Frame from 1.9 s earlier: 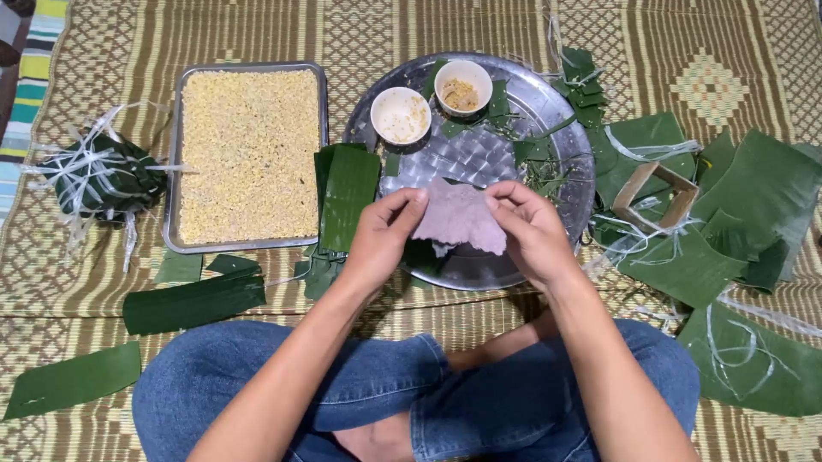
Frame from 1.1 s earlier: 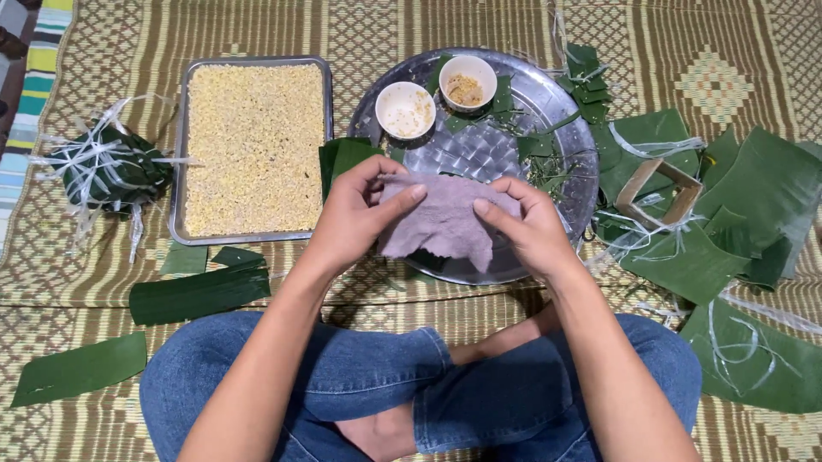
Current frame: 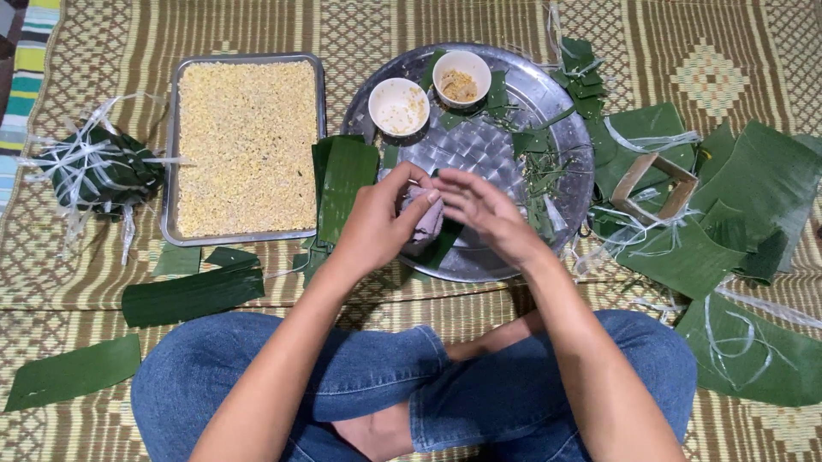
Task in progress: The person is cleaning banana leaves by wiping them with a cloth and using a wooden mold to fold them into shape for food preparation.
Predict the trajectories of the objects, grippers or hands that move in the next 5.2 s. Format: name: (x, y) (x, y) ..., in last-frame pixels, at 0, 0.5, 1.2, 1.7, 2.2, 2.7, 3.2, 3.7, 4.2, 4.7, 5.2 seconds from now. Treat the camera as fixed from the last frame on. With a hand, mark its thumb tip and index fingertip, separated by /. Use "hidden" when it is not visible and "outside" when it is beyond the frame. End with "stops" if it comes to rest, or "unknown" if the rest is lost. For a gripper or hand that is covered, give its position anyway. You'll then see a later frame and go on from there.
small mauve cloth: (425, 213) (420, 223) (491, 167) (480, 209) (476, 209) (462, 228) stops
rectangular banana leaf piece: (438, 244) (443, 208) (431, 218) (425, 123) (410, 135) (454, 167) (457, 168) (366, 136) (361, 136) (370, 141) (359, 132)
left hand: (432, 201)/(435, 188) (432, 287)/(432, 250) (416, 266)/(424, 258) (356, 177)/(359, 164) (366, 178)/(369, 163) (371, 199)/(376, 187) (363, 188)/(373, 183) (280, 139)/(284, 130) (281, 148)/(286, 145) (287, 152)/(297, 144) (280, 144)/(289, 137)
right hand: (465, 206)/(441, 170) (436, 240)/(426, 230) (504, 166)/(494, 162) (499, 215)/(483, 211) (485, 211)/(486, 203) (555, 146)/(511, 135) (519, 154)/(507, 142) (593, 167)/(588, 161) (572, 230)/(576, 224) (574, 231)/(583, 222) (588, 234)/(596, 230)

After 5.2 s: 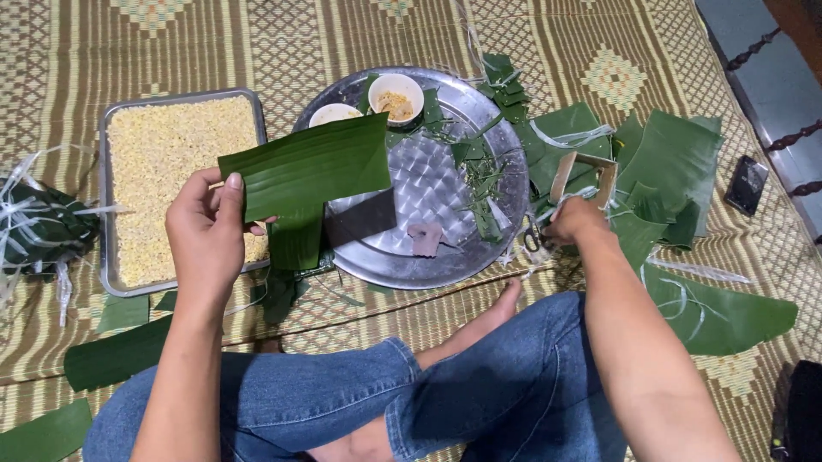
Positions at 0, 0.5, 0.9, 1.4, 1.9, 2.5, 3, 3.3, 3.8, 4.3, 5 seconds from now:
rectangular banana leaf piece: (308, 167) (305, 152) (311, 142) (328, 151) stops
black-handled scissors: (533, 232) (552, 248) (532, 202) (436, 206) stops
left hand: (231, 179)/(241, 171) (219, 178)/(233, 168) (218, 175)/(230, 167) (233, 179)/(246, 169) (239, 178)/(252, 170) (244, 177)/(254, 170) stops
right hand: (549, 234)/(556, 229) (554, 255)/(572, 248) (533, 212)/(534, 177) (438, 219)/(433, 194) (433, 217)/(427, 194) stops

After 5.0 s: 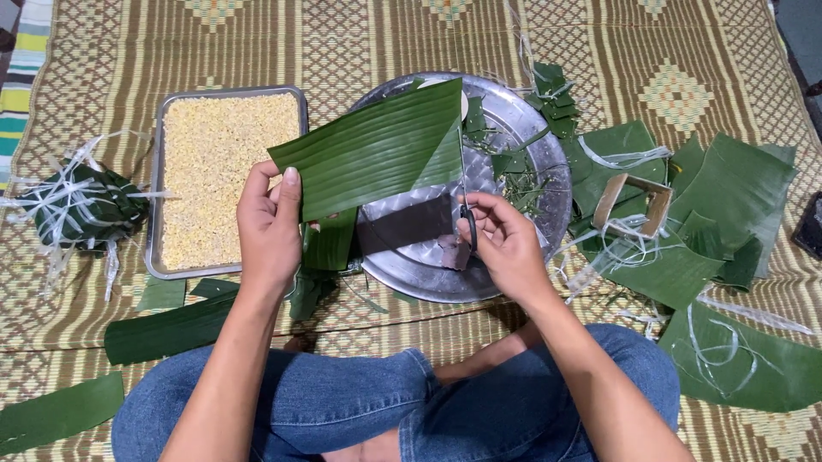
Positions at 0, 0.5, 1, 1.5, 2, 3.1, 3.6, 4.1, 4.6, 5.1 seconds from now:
rectangular banana leaf piece: (372, 150) (373, 151) (378, 159) (385, 164) (385, 163) (390, 172) (396, 181) (396, 180) (383, 181) (370, 171)
black-handled scissors: (465, 209) (464, 209) (465, 209) (472, 206) (472, 205) (478, 214) (483, 214) (483, 216) (525, 203) (511, 223)
left hand: (290, 170)/(301, 164) (292, 171)/(302, 165) (296, 175)/(307, 169) (303, 180)/(312, 174) (304, 180)/(313, 173) (312, 185)/(323, 178) (317, 189)/(329, 183) (319, 190)/(331, 184) (312, 188)/(322, 182) (312, 194)/(317, 186)
right hand: (461, 222)/(464, 197) (462, 222)/(463, 195) (463, 221)/(466, 195) (467, 217)/(470, 191) (466, 216)/(471, 191) (468, 214)/(474, 188) (473, 214)/(480, 183) (472, 214)/(480, 184) (525, 206)/(534, 199) (519, 234)/(522, 225)

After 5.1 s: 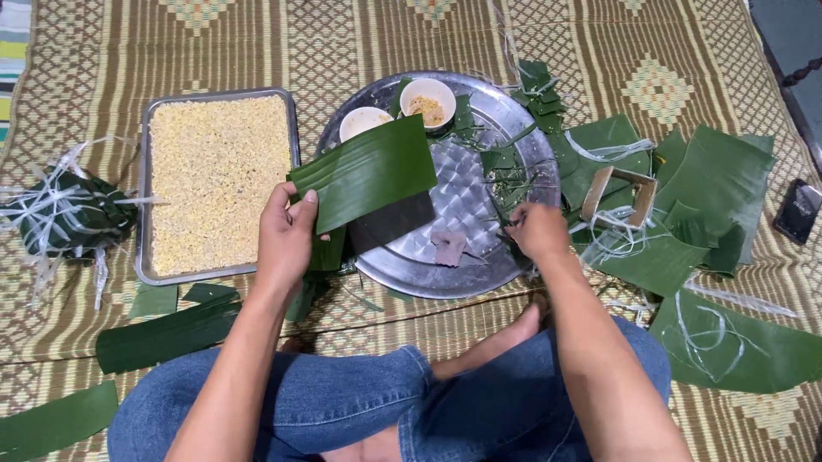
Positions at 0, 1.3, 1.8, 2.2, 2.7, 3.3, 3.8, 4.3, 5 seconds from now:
small mauve cloth: (448, 248) (407, 234) (403, 212) (433, 194) (482, 210) (430, 190) (402, 224) (398, 213) (449, 220)
rectangular banana leaf piece: (366, 172) (406, 229) (402, 231) (409, 234) (413, 232) (419, 235) (427, 236) (425, 236) (418, 254)
left hand: (310, 196)/(314, 188) (391, 264)/(386, 268) (391, 263)/(391, 267) (396, 266)/(394, 272) (428, 293)/(424, 268) (435, 312)/(429, 277) (442, 324)/(429, 276) (441, 324)/(428, 276) (432, 318)/(418, 277)
right hand: (515, 232)/(517, 222) (420, 246)/(411, 241) (416, 226)/(409, 220) (444, 205)/(436, 199) (488, 219)/(480, 205) (442, 199)/(433, 196) (420, 237)/(407, 230) (415, 224)/(408, 222) (460, 246)/(450, 213)

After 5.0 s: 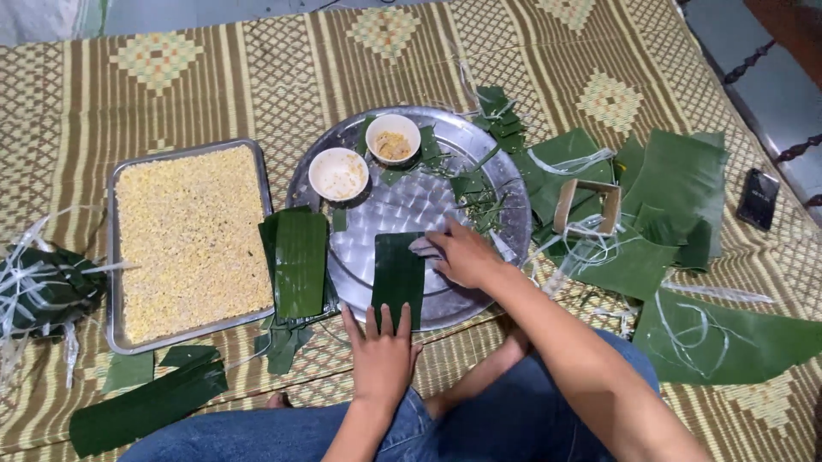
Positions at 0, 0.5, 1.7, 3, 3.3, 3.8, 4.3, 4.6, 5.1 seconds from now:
rectangular banana leaf piece: (398, 280) (383, 280) (330, 206) (389, 228) (395, 217) (393, 213) (401, 225) (403, 231) (410, 231)
square wooden mold: (587, 209) (580, 195) (459, 152) (391, 184) (397, 181) (388, 179) (406, 189) (408, 193) (405, 182)
left hand: (419, 345)/(400, 304) (355, 309)/(358, 293) (308, 262)/(293, 242) (385, 289)/(370, 257) (401, 267)/(384, 245) (396, 263)/(372, 241) (400, 270)/(376, 240) (404, 276)/(368, 236) (408, 279)/(362, 227)
right hand: (440, 267)/(426, 234) (550, 209)/(575, 195) (465, 200)/(465, 186) (434, 227)/(429, 220) (432, 233)/(426, 227) (436, 229)/(425, 211) (432, 239)/(452, 175) (437, 238)/(447, 181) (451, 233)/(454, 181)

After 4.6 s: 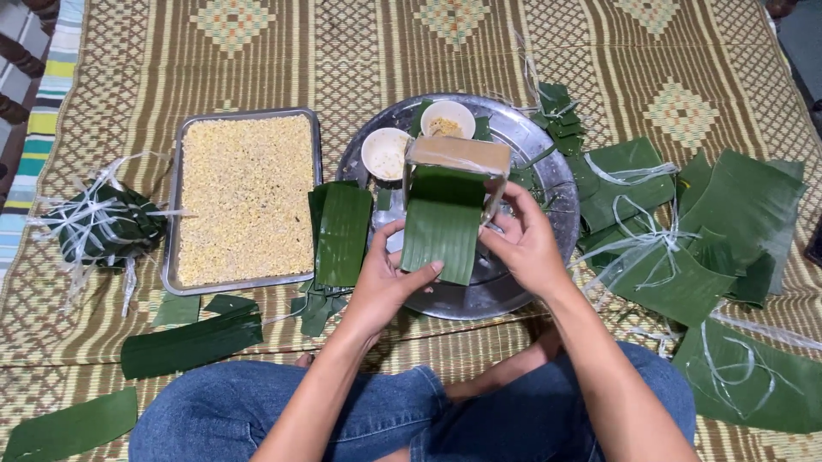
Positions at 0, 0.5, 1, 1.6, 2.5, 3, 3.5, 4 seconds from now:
rectangular banana leaf piece: (442, 222) (449, 223) (452, 228) (453, 249) (445, 260) (449, 257) (449, 264) (441, 256)
square wooden mold: (455, 182) (454, 171) (455, 180) (434, 207) (460, 195) (465, 197) (469, 208) (476, 203)
left hand: (438, 266)/(406, 224) (442, 268)/(402, 214) (445, 273)/(412, 223) (448, 268)/(401, 204) (437, 262)/(424, 228) (444, 266)/(431, 230) (439, 266)/(437, 230) (432, 254)/(431, 235)
right hand: (474, 234)/(491, 179) (489, 230)/(498, 179) (487, 238)/(499, 186) (473, 246)/(480, 202) (469, 244)/(468, 227) (478, 227)/(464, 221) (502, 214)/(496, 188) (509, 197)/(513, 191)

